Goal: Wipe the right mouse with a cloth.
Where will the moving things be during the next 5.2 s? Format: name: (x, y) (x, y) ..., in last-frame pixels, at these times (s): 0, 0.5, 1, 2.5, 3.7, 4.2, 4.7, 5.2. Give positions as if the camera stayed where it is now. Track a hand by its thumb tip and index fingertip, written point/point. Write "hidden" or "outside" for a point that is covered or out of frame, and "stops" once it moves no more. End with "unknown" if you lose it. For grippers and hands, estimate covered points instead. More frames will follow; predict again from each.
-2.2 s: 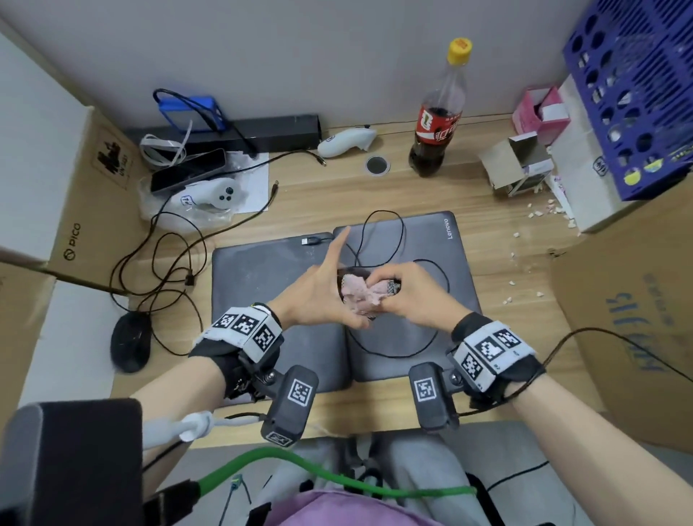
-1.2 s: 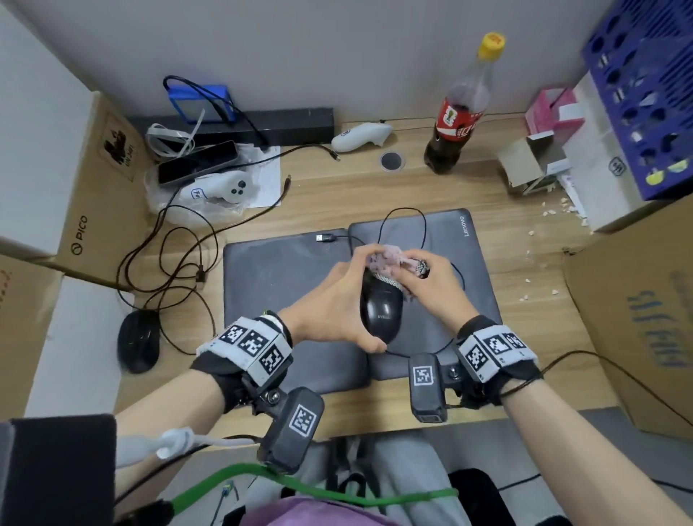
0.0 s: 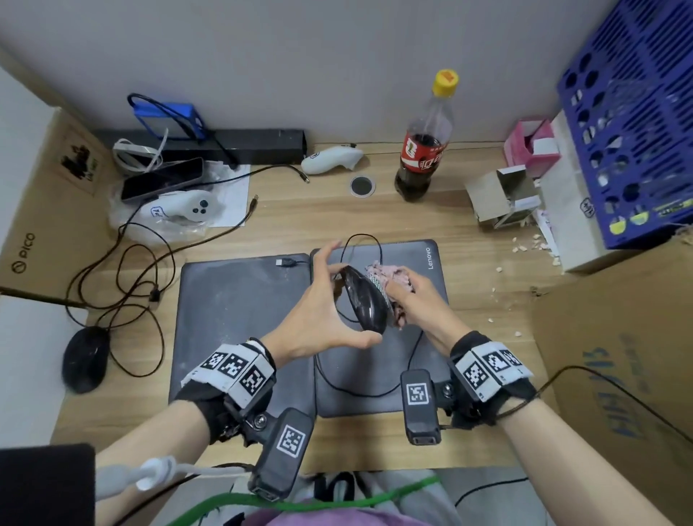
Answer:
black wired mouse: (365, 298) (374, 294) (346, 274) (362, 295) (367, 279) (362, 280) (358, 281) (345, 293)
pink patterned cloth: (388, 282) (394, 272) (374, 275) (382, 287) (397, 286) (395, 288) (394, 288) (385, 297)
left hand: (379, 338)/(344, 242) (382, 327)/(341, 235) (361, 297)/(314, 238) (367, 328)/(330, 237) (368, 281)/(350, 261) (370, 277)/(374, 274) (358, 280)/(372, 276) (337, 289)/(339, 275)
right hand: (383, 279)/(374, 274) (389, 273)/(380, 258) (370, 280)/(375, 277) (387, 273)/(376, 271) (391, 272)/(381, 272) (394, 272)/(388, 276) (388, 275)/(382, 275) (377, 282)/(368, 283)

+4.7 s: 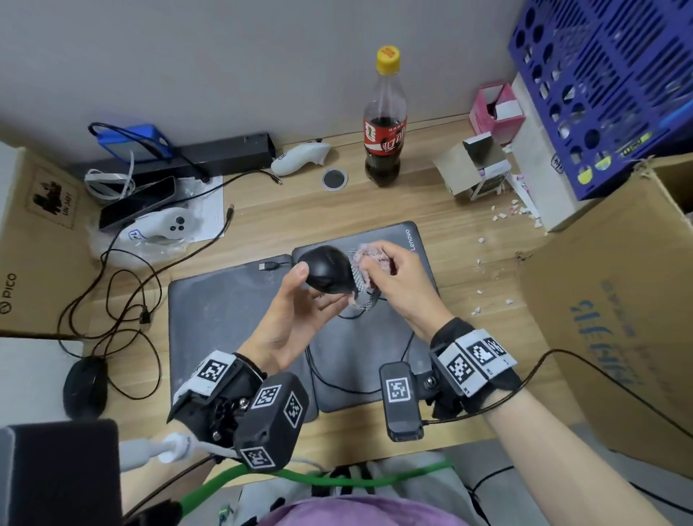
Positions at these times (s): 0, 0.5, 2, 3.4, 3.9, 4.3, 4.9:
black wired mouse: (328, 269) (319, 283) (334, 290) (309, 266) (301, 273) (279, 263) (248, 268)
pink patterned cloth: (368, 271) (361, 282) (360, 276) (362, 270) (356, 273) (337, 265) (288, 261)
left hand: (323, 266)/(346, 263) (303, 278)/(316, 268) (316, 282)/(344, 276) (282, 255)/(334, 255) (270, 262)/(327, 260) (237, 249)/(306, 251) (210, 251)/(281, 248)
right hand: (360, 260)/(354, 260) (352, 269)/(343, 270) (351, 265)/(342, 254) (352, 257)/(344, 241) (346, 267)/(337, 247) (329, 261)/(320, 242) (279, 258)/(276, 244)

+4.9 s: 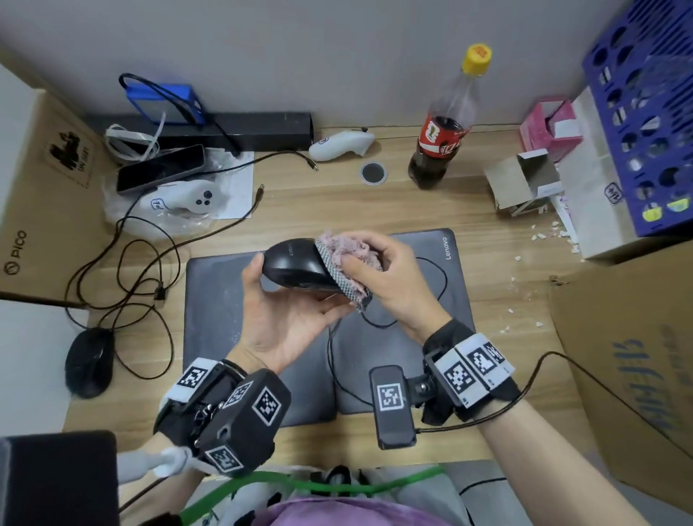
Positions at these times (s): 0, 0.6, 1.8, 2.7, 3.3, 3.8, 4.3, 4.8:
black wired mouse: (304, 266) (322, 269) (376, 276) (375, 278) (390, 289) (390, 286) (389, 291) (377, 281)
pink patterned cloth: (348, 264) (353, 263) (404, 273) (409, 269) (411, 271) (412, 275) (405, 268) (401, 265)
left hand: (276, 245)/(335, 246) (310, 255)/(346, 255) (396, 291)/(346, 229) (381, 296)/(331, 226) (389, 311)/(356, 234) (388, 304)/(358, 234) (383, 310)/(356, 237) (382, 297)/(350, 237)
right hand: (338, 259)/(335, 243) (347, 252)/(342, 242) (409, 270)/(397, 253) (408, 269)/(404, 259) (415, 259)/(397, 256) (421, 253)/(414, 277) (402, 263)/(398, 261) (399, 262)/(394, 251)

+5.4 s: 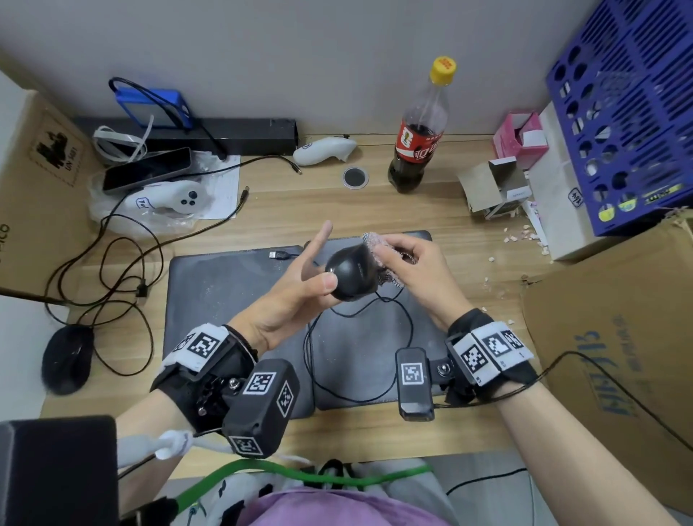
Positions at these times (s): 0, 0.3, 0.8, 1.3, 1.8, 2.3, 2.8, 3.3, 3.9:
black wired mouse: (353, 271) (349, 268) (352, 269) (336, 248) (347, 266) (353, 279) (358, 285) (352, 288) (356, 298)
pink patterned cloth: (380, 255) (376, 250) (383, 261) (376, 270) (376, 272) (378, 270) (387, 284) (379, 287) (377, 269)
left hand: (353, 284)/(336, 230) (347, 280)/(335, 234) (350, 279)/(339, 235) (334, 253)/(326, 227) (350, 277)/(329, 230) (358, 296)/(341, 238) (367, 310)/(339, 234) (370, 322)/(340, 231) (368, 335)/(346, 232)
right hand: (374, 246)/(366, 241) (372, 243)/(365, 238) (375, 239)/(369, 243) (366, 254)/(367, 255) (373, 259)/(370, 255) (378, 255)/(371, 250) (381, 270)/(375, 266) (366, 281)/(368, 271) (364, 266)/(369, 261)

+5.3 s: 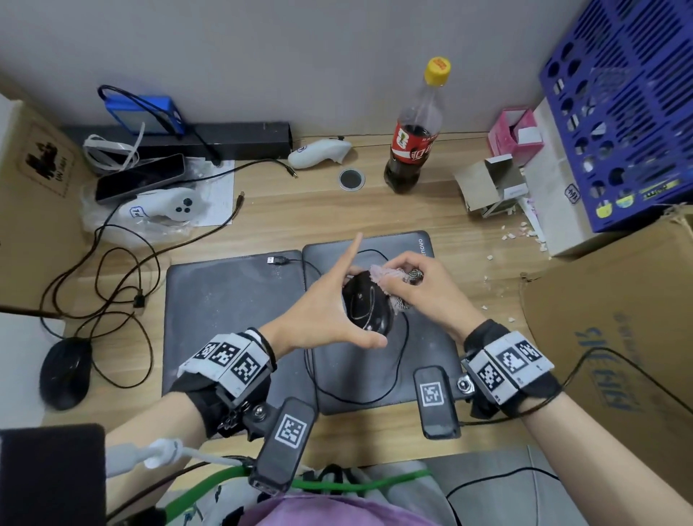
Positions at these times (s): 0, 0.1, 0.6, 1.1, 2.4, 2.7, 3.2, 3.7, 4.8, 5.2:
black wired mouse: (367, 304) (363, 296) (373, 301) (375, 312) (393, 331) (370, 321) (342, 333) (318, 365) (274, 364) (261, 364)
pink patterned cloth: (390, 282) (395, 298) (401, 302) (395, 295) (419, 306) (397, 308) (360, 314) (342, 313) (312, 305) (308, 321)
left hand: (380, 339)/(358, 235) (380, 332)/(354, 229) (389, 341)/(365, 232) (391, 354)/(373, 240) (402, 376)/(390, 251) (387, 368)/(356, 247) (360, 372)/(331, 259) (337, 408)/(298, 272) (290, 410)/(264, 271) (271, 416)/(258, 270)
right hand: (381, 281)/(382, 273) (385, 294)/(386, 288) (390, 294)/(391, 292) (385, 290)/(387, 286) (404, 297)/(407, 296) (385, 302)/(388, 298) (353, 308)/(350, 298) (341, 306)/(332, 301) (303, 294)/(308, 291) (295, 308)/(299, 309)

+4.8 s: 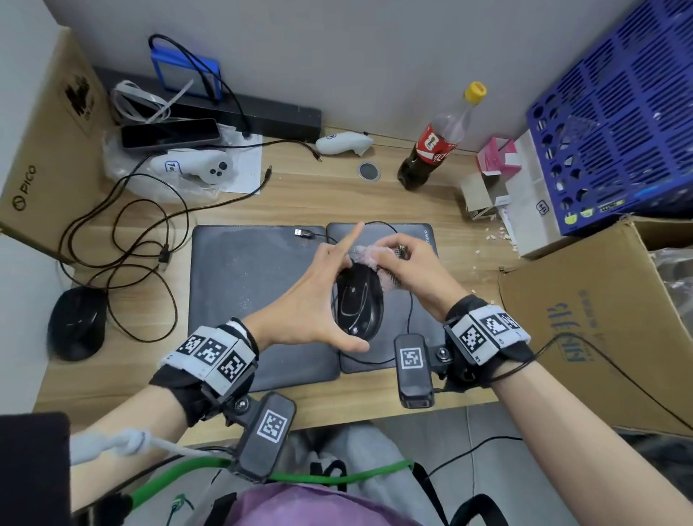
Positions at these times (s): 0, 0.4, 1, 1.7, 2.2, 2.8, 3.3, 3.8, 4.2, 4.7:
black wired mouse: (358, 302) (348, 301) (324, 307) (357, 277) (393, 276) (381, 282) (377, 291) (373, 288) (376, 288) (368, 278)
pink patterned cloth: (375, 261) (373, 274) (333, 267) (364, 235) (405, 247) (402, 269) (400, 267) (401, 264) (399, 261) (414, 265)
left hand: (367, 342)/(358, 222) (354, 344)/(350, 221) (336, 347)/(300, 232) (370, 312)/(332, 212) (402, 307)/(373, 213) (396, 314)/(365, 223) (394, 325)/(364, 229) (394, 322)/(364, 231) (396, 324)/(369, 233) (385, 312)/(353, 225)
right hand: (370, 251)/(370, 251) (365, 261)/(363, 264) (331, 266)/(330, 262) (367, 242)/(361, 227) (404, 253)/(399, 241) (398, 276)/(390, 264) (389, 271)/(388, 255) (390, 267)/(393, 254) (387, 265)/(389, 251) (403, 266)/(409, 242)

